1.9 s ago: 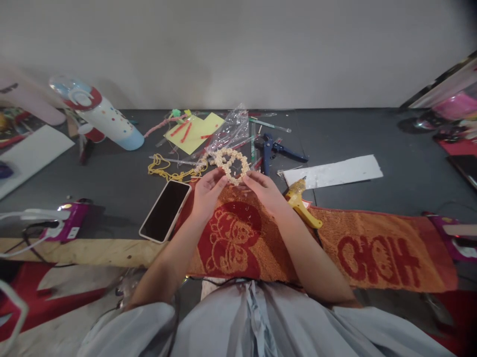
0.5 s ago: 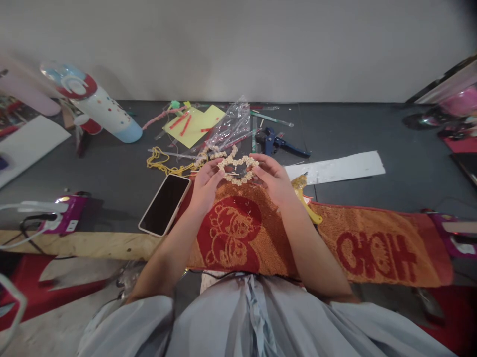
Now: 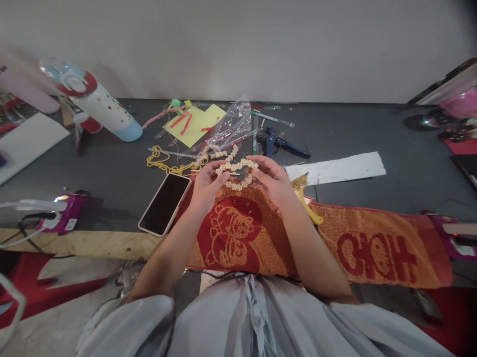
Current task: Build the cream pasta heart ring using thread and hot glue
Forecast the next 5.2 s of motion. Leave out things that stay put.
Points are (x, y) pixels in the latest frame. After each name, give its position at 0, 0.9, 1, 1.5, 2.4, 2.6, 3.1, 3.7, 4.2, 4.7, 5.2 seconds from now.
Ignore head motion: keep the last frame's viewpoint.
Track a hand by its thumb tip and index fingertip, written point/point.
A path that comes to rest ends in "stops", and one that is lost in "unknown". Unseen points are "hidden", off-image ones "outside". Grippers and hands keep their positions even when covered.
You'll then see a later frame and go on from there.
cream pasta heart ring: (237, 175) (239, 183) (239, 184) (231, 174) (245, 178) (245, 185) (241, 189) stops
left hand: (230, 172)/(226, 163) (237, 178)/(230, 171) (237, 179)/(231, 172) (234, 183)/(228, 176) (233, 182)/(226, 165) (233, 176)/(230, 167) (241, 184)/(236, 175) stops
right hand: (251, 169)/(248, 159) (243, 176)/(244, 174) (243, 175)/(245, 177) (245, 172)/(244, 178) (250, 174)/(246, 169) (249, 176)/(244, 171) (244, 179)/(242, 176) (245, 181)/(241, 172) stops

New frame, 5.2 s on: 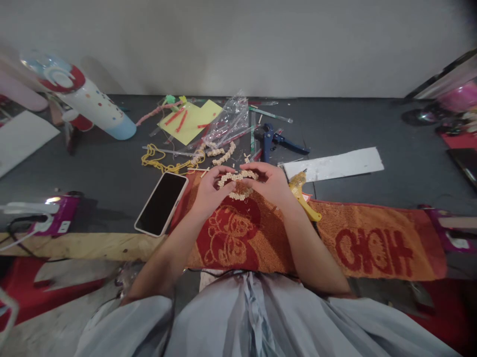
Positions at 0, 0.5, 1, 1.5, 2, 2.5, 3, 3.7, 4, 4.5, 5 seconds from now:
left hand: (236, 182)/(233, 174) (238, 182)/(236, 175) (238, 182)/(236, 176) (232, 179)/(230, 170) (230, 179)/(230, 169) (228, 177)/(230, 168) (228, 176)/(229, 168) (226, 177)/(229, 165) (225, 176)/(229, 165) (227, 173)/(228, 164) (219, 170)/(222, 166)
right hand: (242, 179)/(238, 169) (241, 179)/(239, 169) (242, 179)/(239, 170) (243, 176)/(240, 168) (245, 175)/(240, 168) (244, 176)/(238, 167) (246, 176)/(240, 167) (246, 175)/(240, 166) (249, 176)/(241, 165) (252, 172)/(246, 164) (254, 168)/(251, 161)

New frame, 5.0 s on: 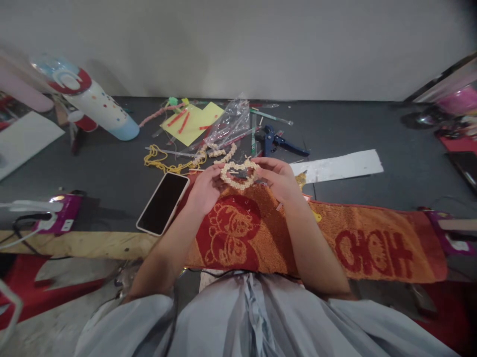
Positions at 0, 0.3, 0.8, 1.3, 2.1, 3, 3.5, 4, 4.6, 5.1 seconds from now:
left hand: (220, 170)/(223, 167) (220, 172)/(222, 166) (222, 167)/(220, 167) (224, 168)/(223, 162) (222, 166)/(222, 164) (220, 166)/(221, 163) (223, 173)/(222, 163) (220, 174)/(220, 162) (226, 182)/(221, 162) (225, 180)/(221, 162)
right hand: (255, 169)/(252, 162) (255, 169)/(253, 161) (255, 168)/(252, 160) (255, 167)/(253, 161) (256, 166)/(254, 160) (258, 172)/(254, 160) (261, 172)/(253, 158) (261, 173)/(251, 157) (265, 170)/(256, 153) (264, 168)/(254, 154)

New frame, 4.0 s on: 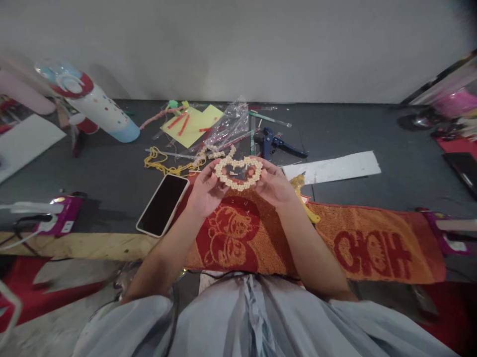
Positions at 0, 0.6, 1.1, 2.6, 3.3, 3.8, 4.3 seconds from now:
left hand: (219, 176)/(219, 164) (225, 183)/(220, 163) (224, 182)/(220, 163) (231, 187)/(221, 162) (233, 191)/(223, 163) (234, 193)/(225, 166) (233, 187)/(221, 159)
right hand: (260, 174)/(250, 159) (263, 172)/(255, 155) (263, 169)/(253, 156) (257, 184)/(249, 156) (252, 189)/(250, 156) (252, 189)/(251, 156) (246, 181)/(247, 158)

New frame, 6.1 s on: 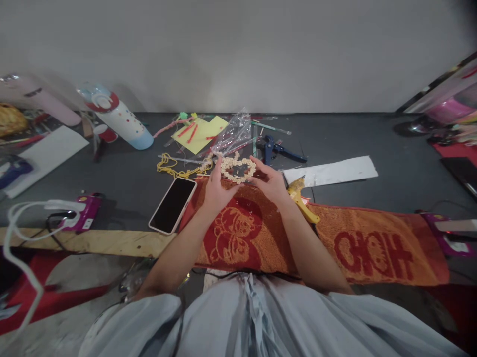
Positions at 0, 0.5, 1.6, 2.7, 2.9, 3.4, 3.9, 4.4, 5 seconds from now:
left hand: (243, 187)/(221, 157) (242, 186)/(222, 158) (240, 183)/(217, 158) (232, 175)/(225, 163) (227, 172)/(225, 166) (223, 168)/(220, 169) (207, 161)/(206, 170) (220, 169)/(211, 157) (221, 168)/(226, 174)
right hand: (248, 179)/(247, 156) (248, 179)/(248, 157) (246, 176)/(241, 174) (247, 176)/(249, 173) (246, 177)/(246, 174) (244, 179)/(245, 175) (252, 171)/(253, 171) (256, 169)/(256, 169) (252, 173)/(252, 171)

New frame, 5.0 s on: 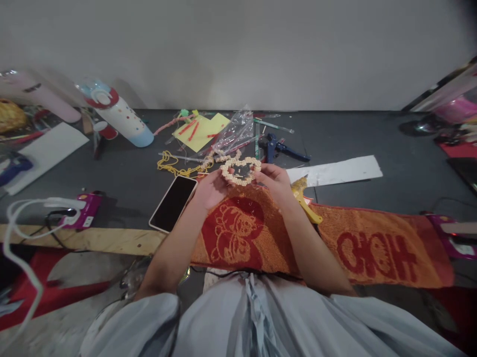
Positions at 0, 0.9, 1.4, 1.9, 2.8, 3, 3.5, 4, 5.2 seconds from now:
cream pasta heart ring: (241, 172) (240, 175) (242, 168) (242, 167) (253, 160) (249, 164) (245, 170) (239, 178) (241, 188)
left hand: (222, 166)/(227, 172) (221, 163)/(219, 175) (219, 170)/(211, 163) (231, 174)/(236, 169) (198, 163)/(203, 172) (208, 161)/(206, 170) (226, 172)/(224, 158) (239, 181)/(236, 176) (244, 182)/(239, 180)
right hand: (254, 173)/(255, 170) (254, 176)/(254, 174) (255, 171)/(256, 169) (253, 173)/(255, 169) (264, 163)/(264, 164) (260, 166)/(261, 166) (257, 171)/(256, 163) (245, 183)/(244, 171) (248, 177)/(249, 178)

